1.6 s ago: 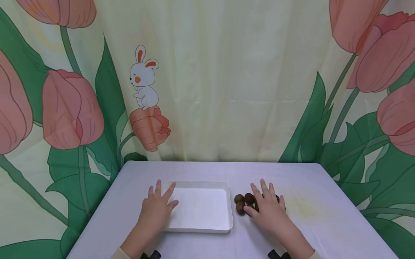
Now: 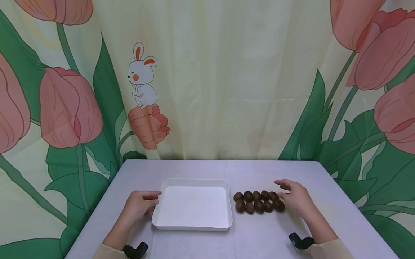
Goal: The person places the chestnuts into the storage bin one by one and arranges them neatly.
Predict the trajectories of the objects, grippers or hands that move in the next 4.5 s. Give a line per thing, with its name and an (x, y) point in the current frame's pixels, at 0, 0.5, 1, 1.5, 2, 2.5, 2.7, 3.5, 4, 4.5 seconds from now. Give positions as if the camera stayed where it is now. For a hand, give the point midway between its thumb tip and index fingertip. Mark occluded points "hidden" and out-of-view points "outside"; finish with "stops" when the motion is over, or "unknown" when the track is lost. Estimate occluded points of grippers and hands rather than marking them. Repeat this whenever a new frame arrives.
brown chestnut: (274, 196) (274, 196) (274, 196) (274, 195) (275, 194) (275, 192) (274, 189) (252, 181) (234, 181) (215, 179)
right hand: (280, 189) (280, 192) (278, 193) (276, 194) (277, 193) (276, 191) (275, 189) (253, 181) (235, 181) (215, 180)

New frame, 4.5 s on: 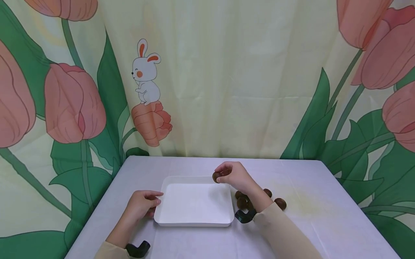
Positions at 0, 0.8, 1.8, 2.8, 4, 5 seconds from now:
brown chestnut: (217, 177) (191, 183) (179, 193) (172, 192) stops
right hand: (217, 178) (191, 184) (179, 193) (176, 191) (206, 177) (249, 182)

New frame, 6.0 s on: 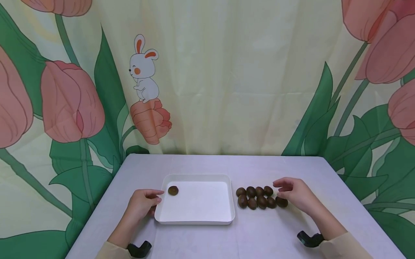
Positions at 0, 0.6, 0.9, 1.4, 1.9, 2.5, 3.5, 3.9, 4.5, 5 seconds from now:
brown chestnut: (281, 201) (282, 202) (282, 202) (282, 199) (274, 191) (253, 186) (216, 184) (204, 185) (187, 188) (183, 194)
right hand: (278, 189) (282, 197) (282, 199) (283, 198) (275, 191) (254, 187) (217, 185) (204, 186) (188, 189) (183, 196)

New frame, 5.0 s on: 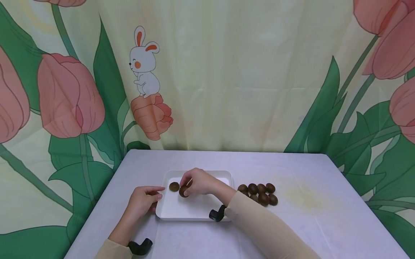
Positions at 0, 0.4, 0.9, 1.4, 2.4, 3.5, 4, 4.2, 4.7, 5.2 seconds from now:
brown chestnut: (184, 191) (184, 192) (183, 196) (181, 197) (173, 198) stops
right hand: (184, 193) (184, 195) (184, 198) (182, 198) (177, 197) (194, 182) (208, 179) (215, 179) (238, 179) (258, 180)

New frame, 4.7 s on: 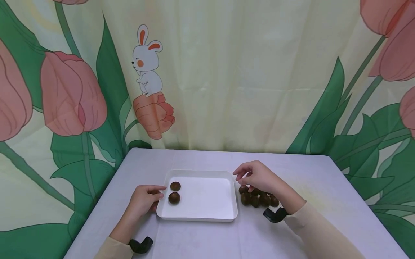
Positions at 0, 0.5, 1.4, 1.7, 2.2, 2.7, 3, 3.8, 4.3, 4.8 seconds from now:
brown chestnut: (272, 189) (272, 189) (272, 189) (271, 188) (272, 188) (271, 184) (266, 181) (238, 177) (222, 174) (208, 177)
right hand: (239, 180) (260, 182) (273, 186) (273, 188) (273, 189) (272, 185) (267, 183) (239, 178) (222, 176) (208, 179)

